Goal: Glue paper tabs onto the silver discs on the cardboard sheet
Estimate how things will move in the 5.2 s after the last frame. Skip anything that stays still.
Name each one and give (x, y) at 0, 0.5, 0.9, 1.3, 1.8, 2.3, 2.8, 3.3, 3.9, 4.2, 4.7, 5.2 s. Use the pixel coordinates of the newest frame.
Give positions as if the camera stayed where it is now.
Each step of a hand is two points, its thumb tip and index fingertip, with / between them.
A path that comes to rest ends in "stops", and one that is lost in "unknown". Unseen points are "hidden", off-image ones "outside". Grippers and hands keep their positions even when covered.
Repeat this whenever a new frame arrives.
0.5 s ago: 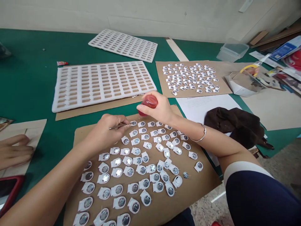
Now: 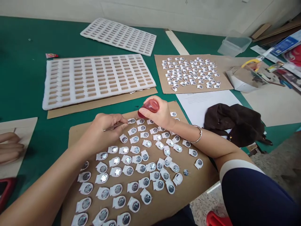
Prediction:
red glue squeeze bottle: (150, 107) (148, 108) (147, 110) (147, 112) (147, 111) (147, 112) (147, 112) (146, 113) (145, 114) (145, 114) (156, 102) (152, 101)
thin metal tweezers: (114, 127) (115, 127) (115, 127) (116, 128) (116, 128) (117, 127) (116, 127) (116, 127) (116, 127) (116, 127) (109, 126) (117, 151)
left hand: (127, 124)/(128, 127) (127, 125)/(128, 127) (127, 125)/(128, 127) (127, 125)/(128, 127) (128, 125)/(129, 128) (128, 125)/(129, 128) (127, 125)/(128, 129) (125, 126)/(128, 128) (125, 126)/(128, 128) (125, 125)/(128, 127) (123, 124)/(124, 125) (127, 145)/(130, 142)
right hand: (138, 110)/(146, 106) (137, 111)/(144, 106) (136, 116)/(143, 108) (135, 119)/(142, 111) (135, 119)/(142, 111) (135, 118)/(142, 111) (135, 118)/(142, 112) (135, 119)/(141, 112) (134, 121)/(140, 113) (134, 121)/(140, 112) (147, 102)/(152, 98) (138, 99)/(147, 96)

